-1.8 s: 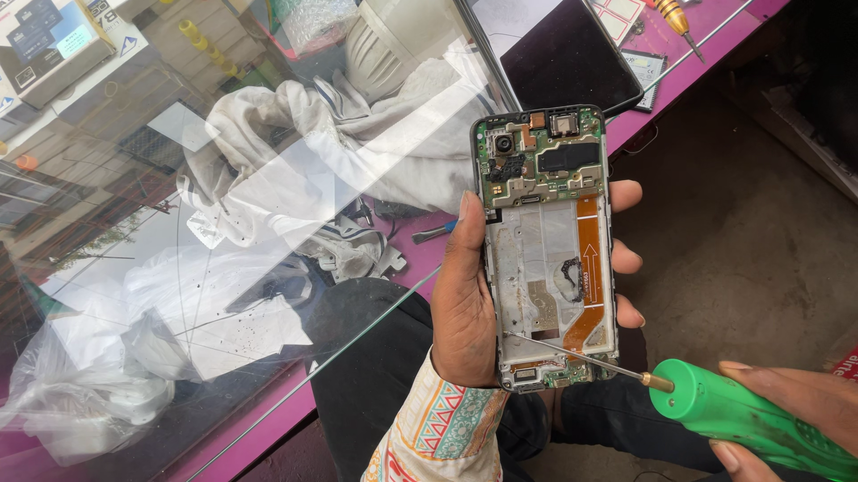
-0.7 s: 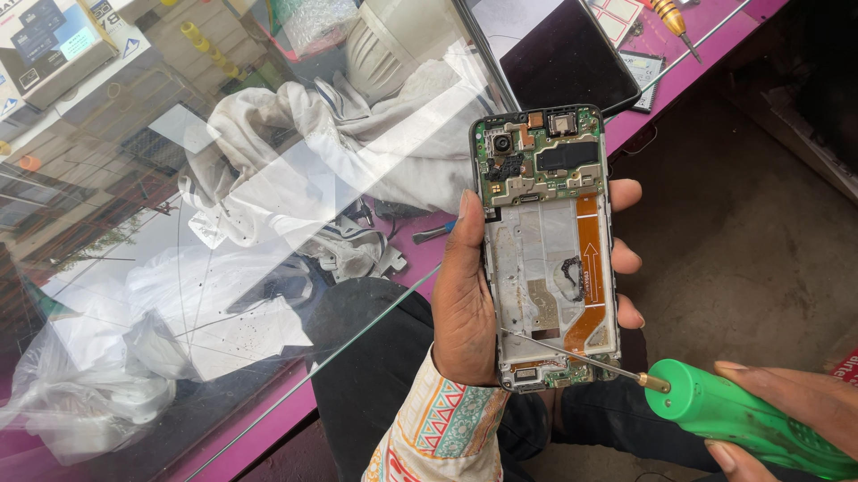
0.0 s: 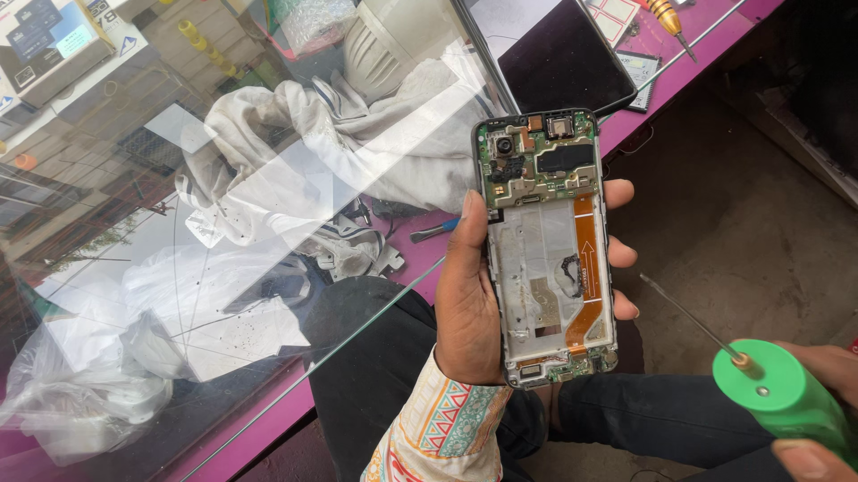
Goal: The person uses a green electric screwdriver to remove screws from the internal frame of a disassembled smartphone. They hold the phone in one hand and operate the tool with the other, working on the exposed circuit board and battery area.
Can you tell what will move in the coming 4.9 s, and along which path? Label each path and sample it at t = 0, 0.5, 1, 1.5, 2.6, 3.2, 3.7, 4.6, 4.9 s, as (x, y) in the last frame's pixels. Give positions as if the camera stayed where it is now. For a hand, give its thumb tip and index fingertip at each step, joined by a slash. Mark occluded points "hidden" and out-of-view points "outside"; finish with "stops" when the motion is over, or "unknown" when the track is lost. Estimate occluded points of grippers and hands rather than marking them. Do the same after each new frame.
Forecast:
disassembled smartphone frame: (546, 249) (666, 320) (678, 323) (724, 338) (572, 275) (547, 277) stops
green electric screwdriver: (780, 396) (772, 470) (676, 477) (717, 464) (779, 415) (750, 404) (742, 402) stops
left hand: (462, 197)/(580, 189) (620, 252)/(723, 285) (639, 265)/(722, 289) (687, 283)/(767, 328) (490, 223)/(608, 224) (465, 226)/(583, 228) (459, 225)/(577, 222) (465, 222)/(594, 223) (460, 218)/(592, 225)
right hand: (733, 421)/(766, 368) (680, 401)/(744, 394) (659, 419)/(688, 400) (663, 433)/(714, 403) (744, 429)/(774, 361) (747, 414)/(753, 362) (730, 416)/(729, 376) (717, 424)/(708, 422) (718, 417)/(718, 396)

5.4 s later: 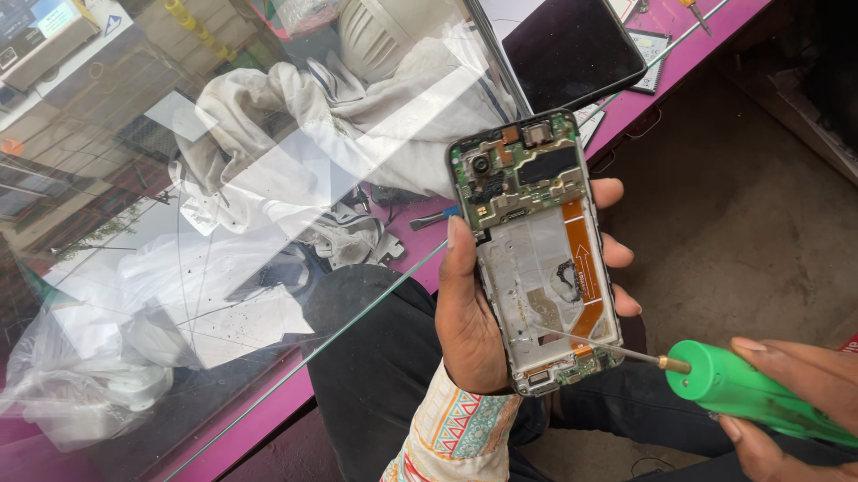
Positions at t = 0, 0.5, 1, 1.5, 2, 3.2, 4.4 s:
disassembled smartphone frame: (536, 253) (474, 257) (480, 254) (479, 250) (486, 247) (549, 271) (552, 277)
green electric screwdriver: (751, 391) (729, 408) (721, 409) (713, 406) (715, 401) (750, 405) (760, 408)
left hand: (440, 212)/(570, 188) (363, 276)/(499, 179) (369, 268)/(508, 190) (370, 270)/(518, 194) (377, 266)/(527, 196) (458, 224)/(590, 218) (469, 228)/(593, 225)
right hand: (738, 391)/(734, 380) (708, 428)/(722, 359) (700, 432)/(711, 359) (731, 435)/(707, 360) (735, 431)/(710, 356) (733, 419)/(744, 357) (731, 394)/(775, 349)

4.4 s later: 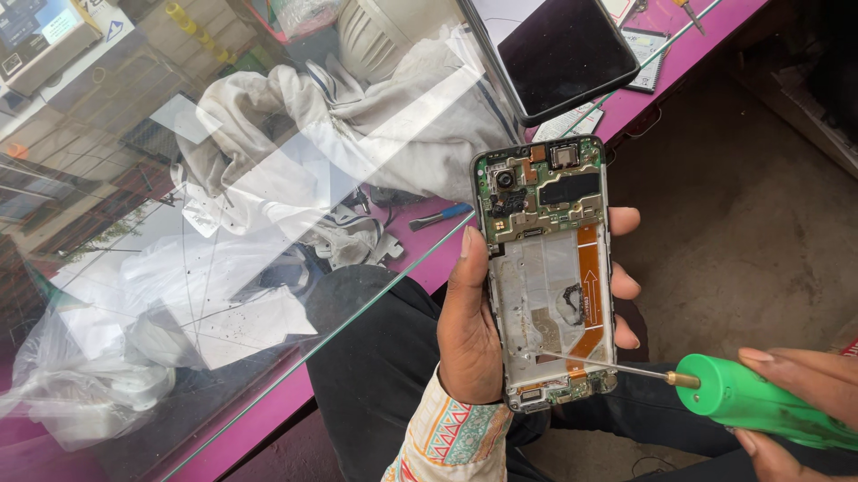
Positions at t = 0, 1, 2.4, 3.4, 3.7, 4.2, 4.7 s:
disassembled smartphone frame: (544, 273) (556, 273) (571, 275) (662, 299) (662, 303) (588, 288) (667, 319)
green electric screwdriver: (759, 402) (759, 398) (745, 390) (768, 381) (715, 380) (786, 393) (708, 461)
left hand: (461, 226)/(585, 221) (469, 220)/(609, 222) (485, 232)/(613, 235) (595, 260)/(700, 248) (607, 270)/(702, 249) (506, 244)/(619, 223) (623, 268)/(710, 275)
right hand: (730, 387)/(773, 342) (736, 406)/(760, 349) (711, 413)/(718, 371) (677, 387)/(735, 362) (644, 395)/(708, 357) (725, 413)/(758, 354) (656, 400)/(700, 394)

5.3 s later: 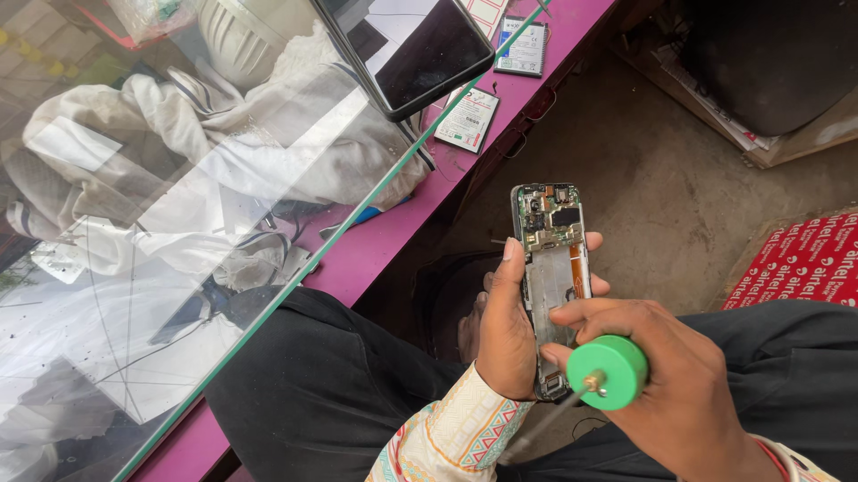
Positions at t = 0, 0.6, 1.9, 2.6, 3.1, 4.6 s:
disassembled smartphone frame: (552, 289) (544, 282) (536, 277) (566, 283) (553, 282) (544, 279)
green electric screwdriver: (609, 371) (609, 383) (624, 382) (574, 418) (680, 344) (685, 309)
left hand: (504, 240)/(588, 241) (489, 238)/(571, 231) (483, 234)/(567, 220) (532, 250)/(576, 221) (506, 244)/(586, 233) (470, 240)/(564, 207)
right hand: (556, 357)/(591, 330) (558, 357)/(583, 341) (567, 352)/(595, 333) (542, 393)/(564, 356) (603, 328)/(632, 303) (638, 305)/(647, 293)

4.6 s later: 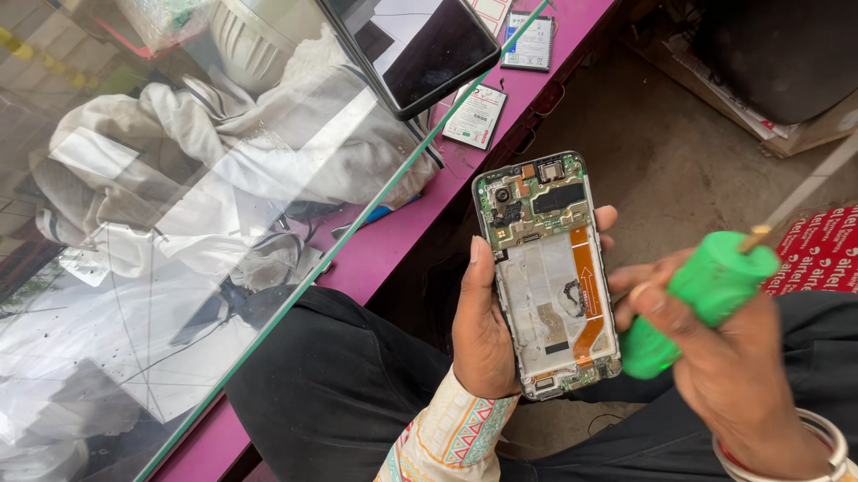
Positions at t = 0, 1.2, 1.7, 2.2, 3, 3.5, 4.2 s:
disassembled smartphone frame: (547, 274) (584, 265) (576, 271) (596, 257) (566, 284) (605, 266) (582, 272)
green electric screwdriver: (694, 303) (669, 293) (658, 303) (687, 286) (635, 302) (687, 284) (656, 287)
left hand: (473, 238)/(566, 203) (585, 337)/(565, 330) (567, 336)/(563, 309) (579, 319)/(581, 287) (563, 328)/(551, 323) (576, 324)/(584, 298) (563, 329)/(568, 304)
right hand: (646, 299)/(655, 288) (614, 304)/(631, 287) (609, 312)/(628, 301) (626, 299)/(643, 284) (596, 307)/(613, 273) (629, 295)/(647, 285) (613, 303)/(629, 285)

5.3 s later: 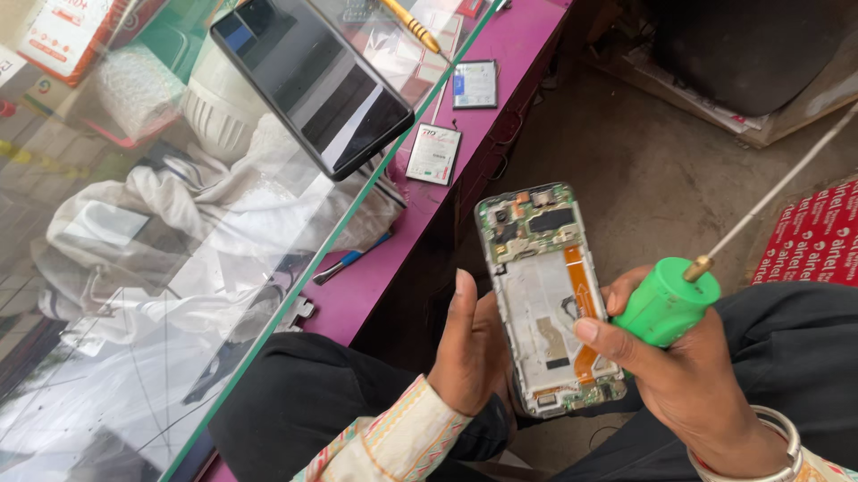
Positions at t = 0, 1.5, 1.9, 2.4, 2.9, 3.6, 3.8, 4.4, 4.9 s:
disassembled smartphone frame: (551, 301) (539, 323) (524, 320) (520, 321) (545, 326) (561, 339) (564, 341) (574, 350) (551, 338)
green electric screwdriver: (665, 304) (561, 423) (592, 393) (574, 411) (583, 401) (601, 401) (622, 387) (689, 351) (660, 335)
translucent adhesive strip: hidden hidden hidden hidden hidden (546, 376) (553, 366) (577, 346) (557, 340)
left hand: (459, 274)/(552, 272) (496, 298)/(577, 299) (478, 285)/(553, 272) (475, 288)/(556, 291) (513, 295)/(581, 310) (533, 296)/(593, 328) (537, 300)/(591, 313) (545, 297)/(613, 350) (516, 281)/(592, 327)
right hand: (595, 331)/(615, 306) (524, 407)/(549, 381) (539, 389)/(558, 370) (527, 389)/(548, 376) (535, 393)/(560, 363) (550, 377)/(575, 355) (564, 365)/(591, 342) (611, 340)/(648, 309) (608, 352)/(618, 322)

